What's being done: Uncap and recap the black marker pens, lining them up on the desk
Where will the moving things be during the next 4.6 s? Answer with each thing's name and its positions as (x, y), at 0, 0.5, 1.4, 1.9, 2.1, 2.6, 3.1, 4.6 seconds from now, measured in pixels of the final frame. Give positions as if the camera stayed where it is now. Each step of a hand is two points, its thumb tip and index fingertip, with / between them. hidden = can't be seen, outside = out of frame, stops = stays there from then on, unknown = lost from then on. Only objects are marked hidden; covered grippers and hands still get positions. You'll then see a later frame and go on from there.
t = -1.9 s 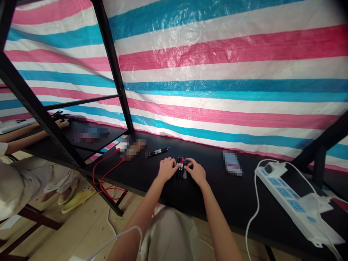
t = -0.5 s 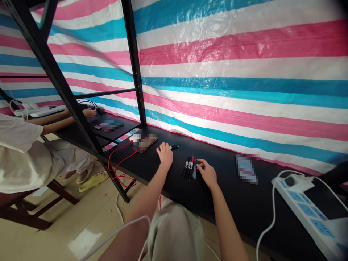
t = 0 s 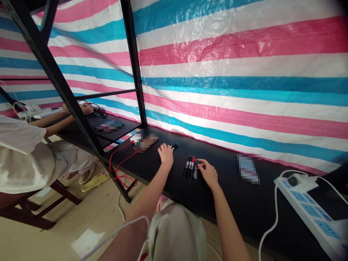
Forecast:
black marker pen: (172, 148) (190, 158) (179, 149) (184, 164) (185, 165) stops
black marker pen: (171, 147) (171, 147) (171, 147) (171, 147) (171, 147) (171, 147) (171, 147) (193, 155)
thin pen refill: hidden (203, 156) (219, 166) (205, 170) (201, 168) (198, 168) stops
left hand: (172, 149)/(171, 148) (192, 161)/(191, 159) (180, 151)/(179, 151) (184, 160)/(181, 163) (185, 161)/(181, 164) (187, 162)/(183, 164) (187, 161)/(183, 164) (189, 158)/(190, 155)
right hand: (200, 165)/(198, 161) (204, 158)/(200, 154) (234, 164)/(228, 161) (206, 159)/(204, 159) (204, 161)/(202, 159) (200, 165)/(200, 160) (200, 166)/(199, 161) (204, 157)/(198, 155)

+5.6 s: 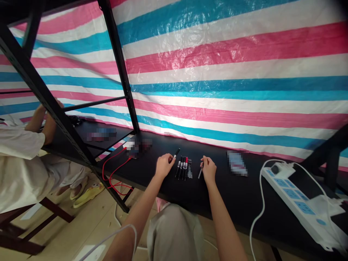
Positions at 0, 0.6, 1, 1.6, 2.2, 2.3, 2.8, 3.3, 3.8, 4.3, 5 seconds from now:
black marker pen: (175, 157) (178, 165) (177, 166) stops
thin pen refill: (201, 170) (194, 171) stops
left hand: (174, 158)/(173, 160) (178, 161)/(174, 166) (178, 163)/(175, 166) (178, 163)/(175, 166) (178, 164)/(175, 166) (178, 164)/(175, 166) (178, 164)/(175, 166) (174, 161)/(172, 163) (172, 160)/(171, 163) (177, 162)/(174, 161) (176, 163)/(172, 164)
right hand: (204, 156)/(201, 161) (198, 160)/(197, 158) (194, 165)/(193, 161) (194, 164)/(195, 158) (193, 165)/(194, 159) (194, 165)/(193, 159) (194, 166)/(192, 161) (197, 163)/(195, 160) (200, 163)/(197, 161) (193, 165)/(194, 164) (194, 165)/(194, 166)

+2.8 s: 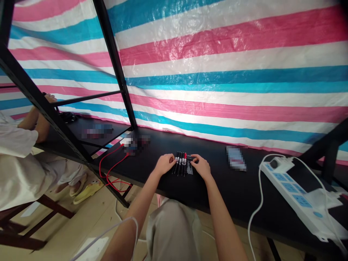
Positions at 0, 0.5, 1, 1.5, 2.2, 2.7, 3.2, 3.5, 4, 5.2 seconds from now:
black marker pen: (176, 162) (175, 162) (175, 162) (175, 162) (174, 161) (171, 159) (171, 157) (175, 156) (175, 157) (178, 155)
thin pen refill: (191, 165) (192, 166) (192, 166) (192, 166) (193, 165) (197, 161) (198, 162) (198, 162) (199, 161) (200, 152)
left hand: (177, 160)/(174, 162) (172, 157)/(171, 160) (171, 157)/(170, 159) (176, 158)/(172, 157) (174, 159)/(170, 161) (172, 158)/(169, 161) (170, 155)/(166, 158) (174, 156)/(168, 158) (174, 159)/(170, 158) (176, 156)/(177, 157)
right hand: (192, 162)/(191, 157) (196, 159)/(194, 156) (199, 159)/(196, 157) (191, 161)/(193, 160) (193, 161)/(193, 162) (199, 161)/(201, 162) (200, 161)/(201, 162) (200, 161)/(201, 162) (200, 161)/(201, 162) (203, 151)/(202, 152)

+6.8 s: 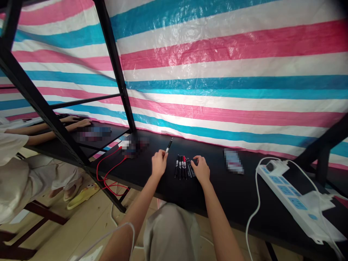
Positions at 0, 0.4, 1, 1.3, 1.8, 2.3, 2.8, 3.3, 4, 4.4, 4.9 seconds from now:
black marker pen: (177, 166) (177, 166) (178, 164) (174, 162) (172, 160) (171, 156) (174, 157) (175, 158) (176, 160) (172, 153) (159, 151)
black marker pen: (167, 149) (161, 154) (155, 153) stops
thin pen refill: (191, 168) (191, 168) (195, 165) (196, 162) (197, 163) (196, 163) (194, 153) (192, 155) (193, 158) hidden hidden
left hand: (167, 154)/(166, 155) (161, 155)/(157, 153) (177, 165)/(171, 164) (174, 166)/(171, 165) (172, 163)/(170, 163) (171, 159)/(170, 157) (173, 159)/(173, 157) (174, 160)/(175, 159) (175, 162)/(176, 161) (170, 156)/(171, 154) (161, 154)/(160, 154)
right hand: (193, 161)/(194, 160) (192, 164)/(194, 164) (197, 163)/(198, 164) (196, 163)/(197, 164) (196, 160)/(196, 162) (197, 160)/(197, 161) (204, 154)/(198, 153) (205, 153)/(199, 154) (205, 153)/(199, 156) (193, 155)/(190, 152) (196, 154)/(189, 157)

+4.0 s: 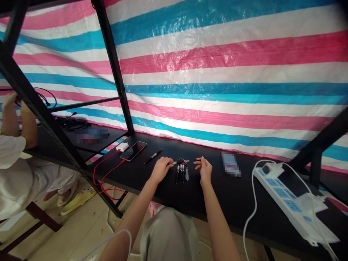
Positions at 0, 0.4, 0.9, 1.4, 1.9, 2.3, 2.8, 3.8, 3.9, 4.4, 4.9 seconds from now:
black marker pen: (174, 163) (170, 156) (157, 154) (156, 154) (157, 154) (153, 158) stops
black marker pen: (178, 171) (178, 171) (178, 171) (178, 171) (178, 171) (178, 171) (178, 169) (171, 166) (171, 167) (173, 166) (172, 163)
thin pen refill: (187, 173) (187, 173) (187, 173) (187, 173) (187, 173) (187, 172) (187, 172) (192, 165) (194, 165) (192, 167) (195, 163)
left hand: (173, 165)/(174, 164) (168, 159)/(169, 157) (159, 157)/(159, 157) (155, 157)/(155, 154) (157, 159)/(158, 158) (170, 161)/(168, 160) (177, 170)/(179, 165) (173, 170)/(175, 164) (174, 171)/(175, 164) (173, 166)/(172, 158) (172, 163)/(174, 157)
right hand: (202, 156)/(197, 159) (191, 158)/(188, 155) (194, 158)/(186, 160) (209, 157)/(198, 158) (194, 160)/(189, 165) (188, 166)/(189, 168) (189, 168)/(190, 167) (193, 166)/(193, 170) (193, 165)/(193, 170) (191, 164)/(191, 169) (196, 159)/(192, 162)

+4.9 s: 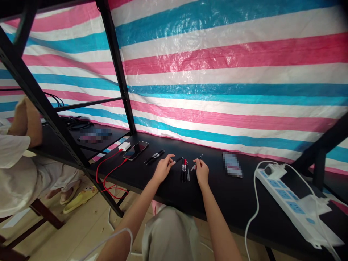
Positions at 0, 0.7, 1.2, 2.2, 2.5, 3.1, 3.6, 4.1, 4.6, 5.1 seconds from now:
black marker pen: (174, 163) (175, 163) (177, 162) (167, 155) (162, 156) (159, 155) (156, 158) stops
black marker pen: (183, 170) (183, 170) (183, 170) (183, 170) (183, 170) (183, 170) (183, 169) (180, 165) (172, 154) (182, 161)
thin pen refill: (188, 173) (188, 173) (188, 173) (188, 173) (188, 173) (188, 173) (188, 170) (190, 166) (195, 165) (200, 159)
left hand: (174, 163)/(175, 157) (176, 165)/(179, 162) (177, 165)/(181, 161) (169, 157)/(171, 154) (164, 157)/(165, 156) (163, 158)/(164, 157) (182, 166)/(178, 168) (179, 167)/(177, 167) (174, 156)/(175, 155) (182, 163)/(183, 163)
right hand: (198, 159)/(194, 162) (200, 157)/(194, 158) (201, 156)/(195, 159) (190, 161)/(188, 162) (190, 161)/(187, 164) (192, 163)/(189, 165) (189, 167)/(190, 168) (192, 167)/(191, 168) (195, 160)/(192, 161) (204, 158)/(201, 157)

